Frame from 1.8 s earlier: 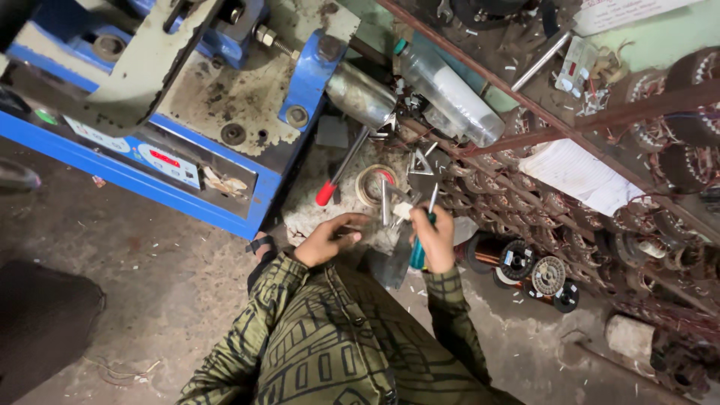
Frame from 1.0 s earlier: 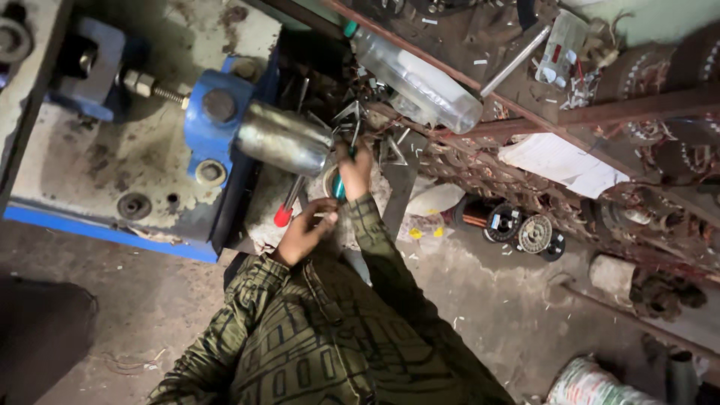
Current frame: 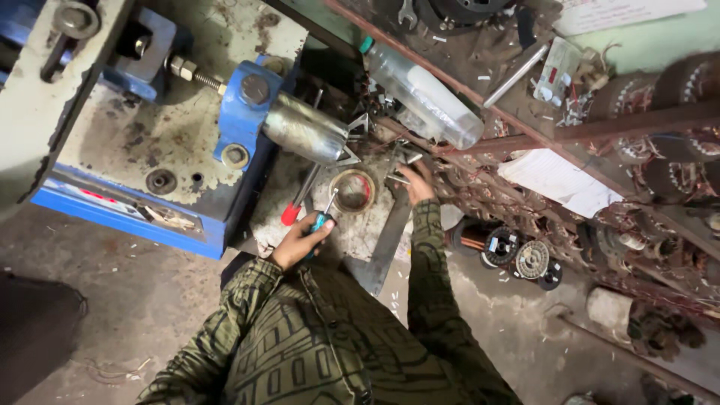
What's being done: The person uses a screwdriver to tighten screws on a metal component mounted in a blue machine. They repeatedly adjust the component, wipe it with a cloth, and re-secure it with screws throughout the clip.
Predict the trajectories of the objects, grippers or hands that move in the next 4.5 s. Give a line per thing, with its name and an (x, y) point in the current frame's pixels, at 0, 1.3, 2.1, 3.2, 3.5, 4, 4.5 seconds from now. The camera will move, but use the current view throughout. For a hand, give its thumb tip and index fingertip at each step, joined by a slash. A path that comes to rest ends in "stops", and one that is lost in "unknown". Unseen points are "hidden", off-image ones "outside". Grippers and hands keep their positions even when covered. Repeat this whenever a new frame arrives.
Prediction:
teal-handled screwdriver: (321, 219) (351, 212) (343, 257) (300, 234) (300, 234) hidden hidden
triangular metal bracket: (402, 168) (382, 259) (347, 245) (399, 225) (382, 243) (198, 256) (75, 205)
left hand: (339, 218)/(341, 220) (375, 237)/(368, 218) (330, 251)/(345, 243) (229, 240)/(241, 226) outside (6, 23)/outside outside
right hand: (392, 152)/(395, 140) (385, 218)/(377, 201) (354, 222)/(347, 213) (418, 215)/(412, 208) (399, 245)/(397, 227) (242, 261)/(239, 247) (185, 203)/(174, 193)

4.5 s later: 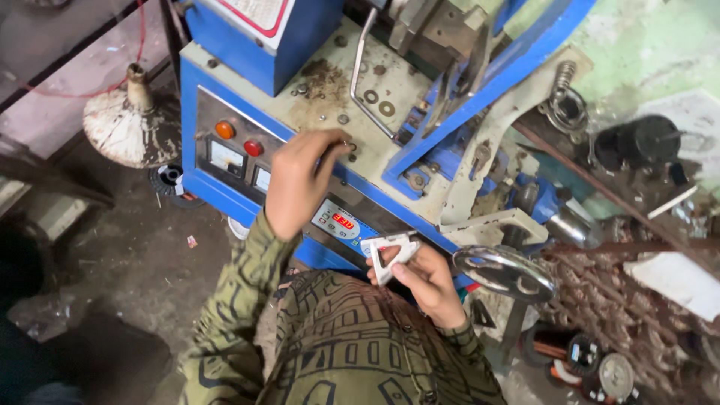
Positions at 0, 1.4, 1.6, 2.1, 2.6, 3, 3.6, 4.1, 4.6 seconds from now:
triangular metal bracket: (389, 254) (373, 236) (378, 240) (397, 245) (393, 250) (393, 251) (390, 242) (392, 253) (437, 314)
flat metal washer: (386, 108) (386, 108) (386, 108) (386, 108) (375, 137) (366, 161) (352, 198) hidden hidden
left hand: (337, 156)/(341, 141) (366, 235)/(349, 215) (367, 240)/(363, 217) (361, 247)/(377, 222) (365, 119)/(384, 107) (360, 140)/(361, 132) (341, 208)/(341, 192) (368, 275)/(364, 248) (403, 320)/(429, 306)
right hand: (396, 266)/(387, 257) (386, 247)/(371, 229) (388, 252)/(374, 238) (386, 245)/(389, 243) (381, 254)/(382, 251) (379, 255)/(384, 254) (378, 247)/(378, 242) (380, 252)/(384, 252) (425, 323)/(456, 301)

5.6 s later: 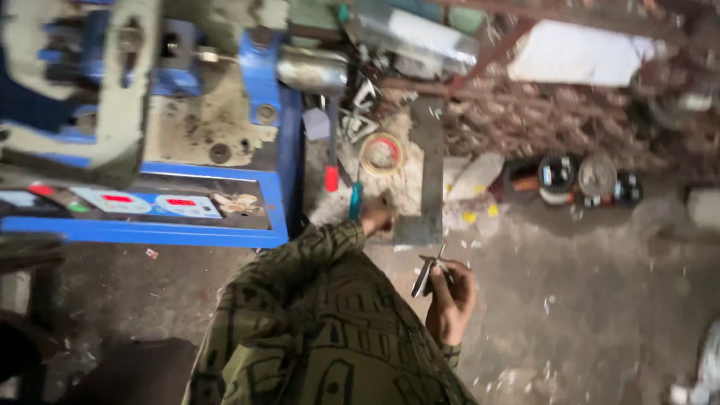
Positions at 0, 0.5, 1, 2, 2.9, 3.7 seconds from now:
triangular metal bracket: (426, 276) (397, 235) (237, 271) (76, 128) outside outside
triangular metal bracket: (385, 214) (309, 231) (134, 208) outside outside hidden
left hand: (409, 205)/(405, 201) (309, 247)/(312, 251) (144, 228)/(130, 224) (52, 2)/outside outside outside
right hand: (437, 273)/(443, 266) (400, 222)/(398, 211) (236, 264)/(233, 251) (68, 118)/(80, 94) outside outside

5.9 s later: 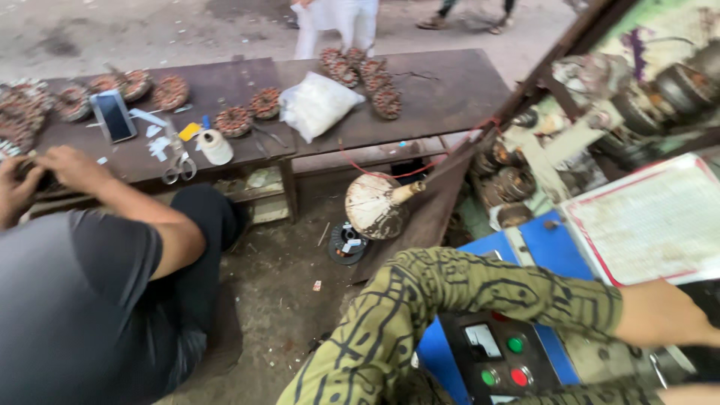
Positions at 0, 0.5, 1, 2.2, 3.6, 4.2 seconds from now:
left hand: (704, 335)/outside (671, 341)/outside (651, 338)/outside outside outside outside

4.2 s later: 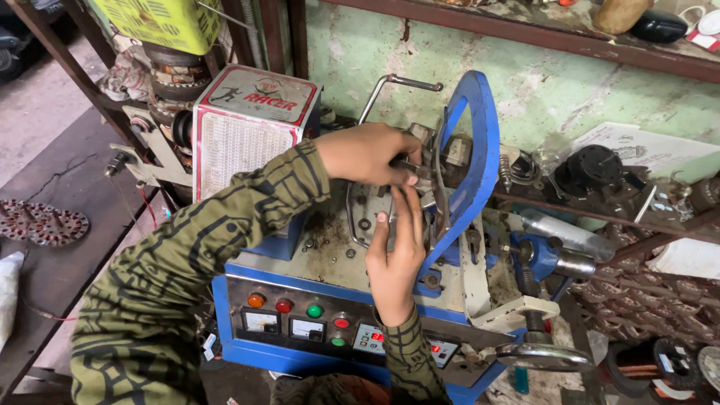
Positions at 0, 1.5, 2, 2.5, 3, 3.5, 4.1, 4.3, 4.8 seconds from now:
triangular metal bracket: (419, 188) (438, 206) (438, 203) (435, 198) (435, 204) stops
triangular metal bracket: (412, 169) (432, 173) (437, 165) hidden hidden hidden hidden hidden hidden
left hand: (412, 182)/(412, 164) (424, 191)/(428, 146) (422, 193)/(419, 160) (424, 189)/(426, 141) (422, 192)/(420, 151) (419, 193)/(419, 151) (419, 191)/(418, 148) (418, 190)/(416, 149) (413, 193)/(415, 152)
right hand: (387, 216)/(397, 190) (351, 282)/(345, 270) (490, 238)/(486, 243) (437, 144)/(440, 142) (414, 144)/(411, 157) (420, 159)/(417, 158) (418, 158)/(412, 160) (417, 157)/(414, 160) (410, 164)/(411, 157)

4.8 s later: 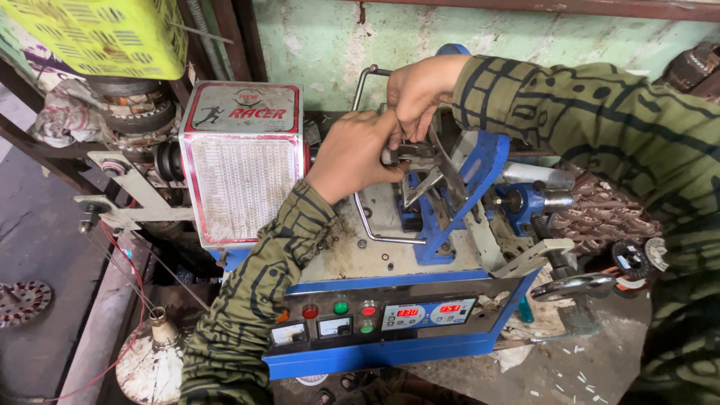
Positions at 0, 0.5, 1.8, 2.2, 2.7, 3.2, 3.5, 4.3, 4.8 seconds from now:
left hand: (400, 173)/(394, 134) (403, 171)/(395, 133) (401, 176)/(387, 147) (406, 180)/(394, 150) stops
right hand: (393, 147)/(390, 140) (405, 135)/(392, 145) (409, 137)/(402, 145) (408, 133)/(402, 149) (417, 145)/(412, 152) (417, 149)/(416, 141) (423, 150)/(417, 142) (413, 144)/(401, 141) (414, 145)/(401, 141)

